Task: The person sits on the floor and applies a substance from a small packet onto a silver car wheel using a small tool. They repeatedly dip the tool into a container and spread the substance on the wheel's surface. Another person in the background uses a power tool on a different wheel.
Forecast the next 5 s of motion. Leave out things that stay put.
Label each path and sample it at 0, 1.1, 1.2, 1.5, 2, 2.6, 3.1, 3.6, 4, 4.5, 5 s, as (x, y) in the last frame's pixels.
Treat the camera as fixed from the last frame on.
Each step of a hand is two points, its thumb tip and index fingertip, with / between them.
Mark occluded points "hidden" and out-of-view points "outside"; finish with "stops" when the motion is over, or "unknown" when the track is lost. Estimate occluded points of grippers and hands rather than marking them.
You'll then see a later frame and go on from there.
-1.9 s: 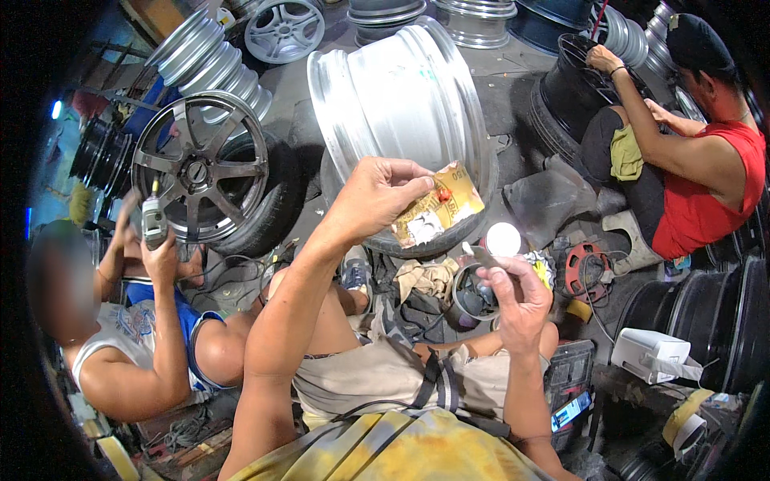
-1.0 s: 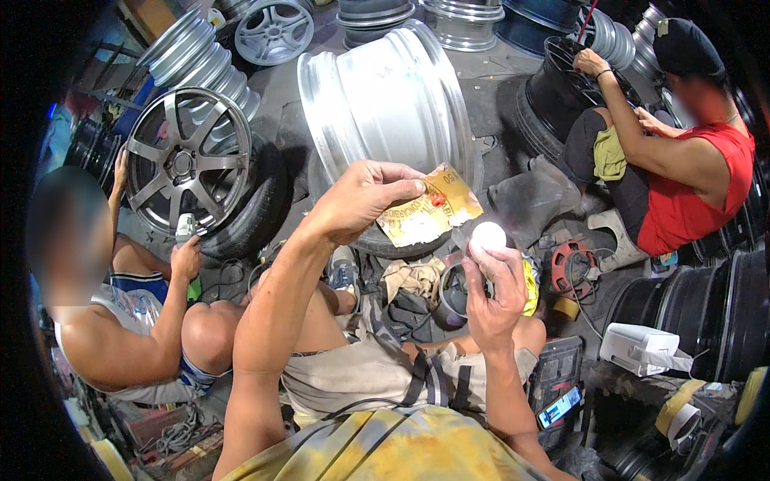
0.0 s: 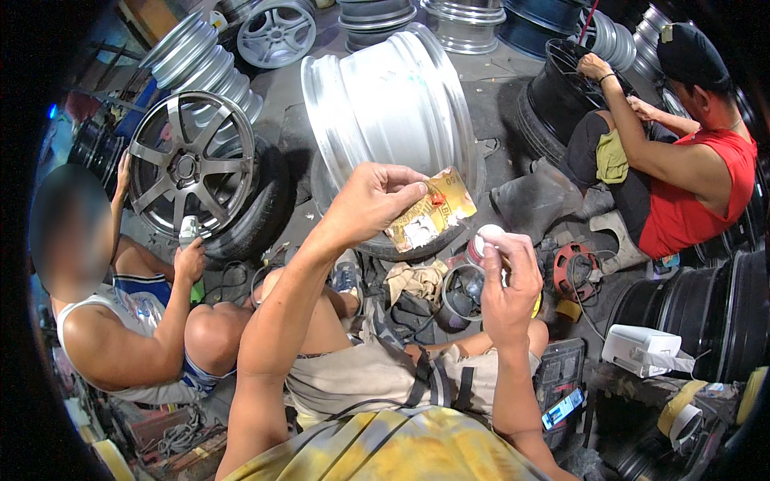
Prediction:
gold card with putty: (431, 212) (436, 207) (438, 205) (438, 207) (443, 203) (445, 203) (444, 208) (444, 205) (447, 199) (447, 200) (449, 207)
small metal spatula: (479, 234) (463, 228) (475, 222) (475, 221) (484, 226) (479, 219) (489, 221) (479, 242) (480, 224) stops
left hand: (427, 188)/(430, 189) (430, 183)/(438, 180) (431, 180)/(436, 179) (435, 182)/(439, 180) (433, 181)/(438, 179) (437, 179)/(444, 178) (439, 185)/(445, 185) (440, 182)/(446, 184) (438, 179)/(445, 184) (441, 177)/(446, 177) (446, 182)/(452, 183)

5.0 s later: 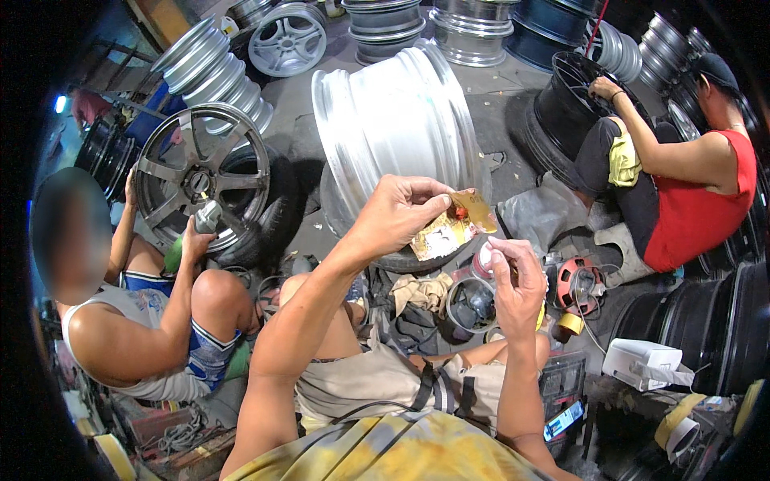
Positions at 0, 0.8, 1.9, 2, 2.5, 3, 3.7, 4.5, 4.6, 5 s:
gold card with putty: (454, 224) (453, 215) (454, 216) (461, 213) (460, 211) (461, 216) (460, 206) (421, 184) (407, 182) (346, 194)
small metal spatula: (485, 237) (484, 242) (498, 248) (504, 231) (493, 240) (491, 232) (503, 233) (427, 293) (417, 300) hidden
left hand: (451, 200)/(456, 201) (445, 194)/(450, 197) (451, 198)/(456, 195) (454, 193)/(458, 193) (453, 191)/(459, 192) (456, 194)/(460, 192) (453, 187)/(458, 185) (403, 163)/(408, 160) (388, 163)/(394, 159) (327, 183)/(333, 177)
right hand: (497, 254)/(492, 242) (498, 265)/(501, 250) (504, 263)/(499, 253) (512, 260)/(510, 245) (505, 264)/(508, 247) (507, 257)/(506, 239) (512, 257)/(510, 244) (429, 299)/(435, 298) (415, 303)/(425, 304) (407, 297)/(430, 293)

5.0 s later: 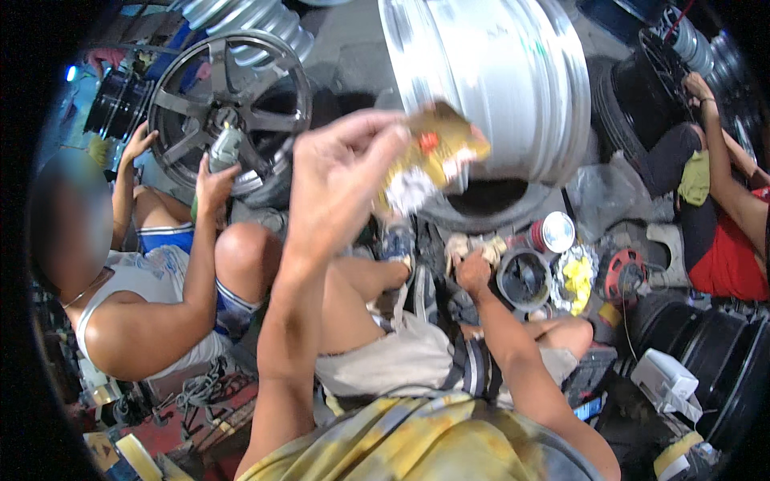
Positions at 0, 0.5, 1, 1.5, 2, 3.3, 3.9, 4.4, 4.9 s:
gold card with putty: (431, 156) (525, 247) (390, 114) (401, 102) (421, 128) (385, 115) (386, 117) (416, 113) (453, 128)
crumpled beige rag: (474, 250) (464, 251) (452, 252) stops
left hand: (405, 138)/(411, 129) (503, 237)/(512, 227) (367, 91)/(384, 85) (377, 82)/(388, 77) (403, 107)/(412, 101) (364, 94)/(372, 87) (362, 96)/(370, 90) (394, 92)/(404, 88) (439, 103)/(446, 103)
right hand: (453, 255)/(476, 253) (438, 263)/(451, 262) (528, 213)/(530, 225) (583, 165)/(584, 159) (496, 167)/(478, 142) (461, 36)/(446, 32) (457, 31)/(443, 30) (523, 122)/(506, 106) (536, 152)/(510, 128)

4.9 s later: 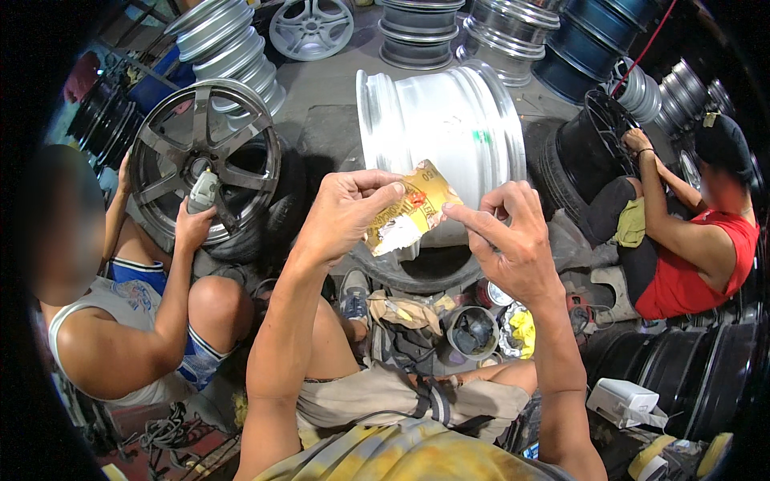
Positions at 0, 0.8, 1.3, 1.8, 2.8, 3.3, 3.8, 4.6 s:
gold card with putty: (411, 209) (409, 202) (410, 203) (408, 204) (415, 206) (414, 206) (400, 199) (429, 259)
left hand: (402, 189)/(407, 187) (395, 182)/(400, 179) (397, 183)/(404, 180) (395, 183)/(401, 180) (403, 186)/(409, 184) (403, 187)/(409, 184) (386, 180)/(392, 176) (426, 238)/(424, 235)
right hand: (478, 229)/(457, 212) (515, 133)/(497, 119) (512, 133)/(498, 120) (521, 143)/(504, 131) (516, 132)/(500, 115) (507, 132)/(494, 117) (513, 138)/(499, 122) (511, 207)/(531, 183)

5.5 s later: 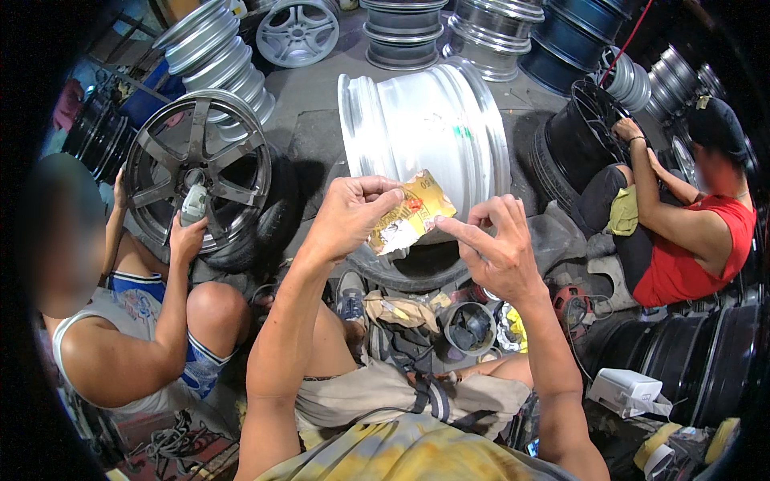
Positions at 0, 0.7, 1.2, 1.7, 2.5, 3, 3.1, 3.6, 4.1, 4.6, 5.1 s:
gold card with putty: (410, 213) (408, 217) (406, 218) (408, 218) (410, 220) (412, 219) (411, 218) (397, 197) (401, 199) stops
left hand: (401, 194)/(406, 194) (395, 196)/(401, 194) (395, 198)/(399, 197) (396, 197)/(400, 196) (397, 197)/(402, 198) (400, 197)/(404, 199) (400, 197)/(404, 199) (383, 180)/(389, 178) (387, 179)/(393, 177) (386, 183)/(392, 179) (390, 186)/(396, 182)
right hand: (469, 239)/(448, 223) (489, 140)/(470, 128) (484, 139)/(469, 128) (481, 137)/(467, 124) (487, 153)/(473, 139) (481, 130)/(465, 118) (485, 126)/(469, 113) (490, 195)/(463, 174) (465, 228)/(439, 208) (495, 148)/(470, 129) (495, 141)/(469, 126)

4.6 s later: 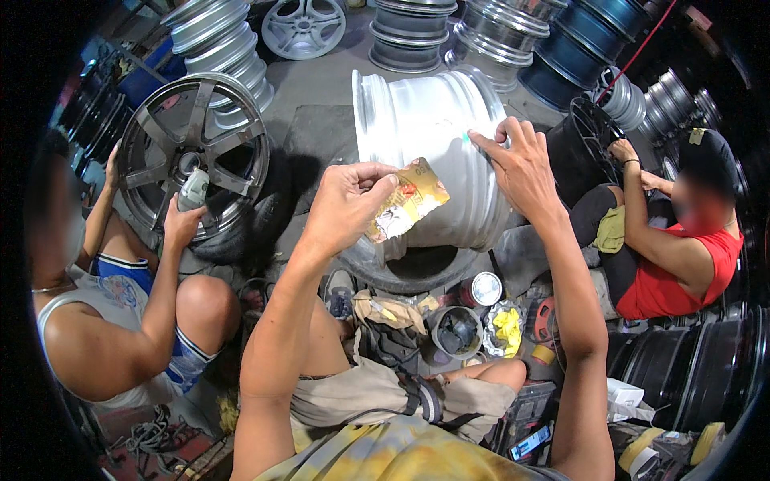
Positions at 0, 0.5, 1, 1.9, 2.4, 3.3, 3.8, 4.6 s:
gold card with putty: (407, 200) (410, 205) (410, 205) (404, 200) (385, 190) (414, 212) (426, 229) (415, 218)
left hand: (396, 183)/(400, 179) (401, 186)/(405, 183) (401, 185)/(406, 183) (394, 181)/(398, 178) (371, 172)/(375, 169) (405, 192)/(406, 191) (423, 208)/(425, 207) (410, 198)/(410, 198)
right hand: (499, 158)/(478, 137) (500, 150)/(476, 134) (504, 165)/(479, 150) (507, 171)/(485, 155) (508, 264)/(502, 241) (486, 260)/(484, 241) (465, 260)/(455, 245) (496, 237)/(490, 212)

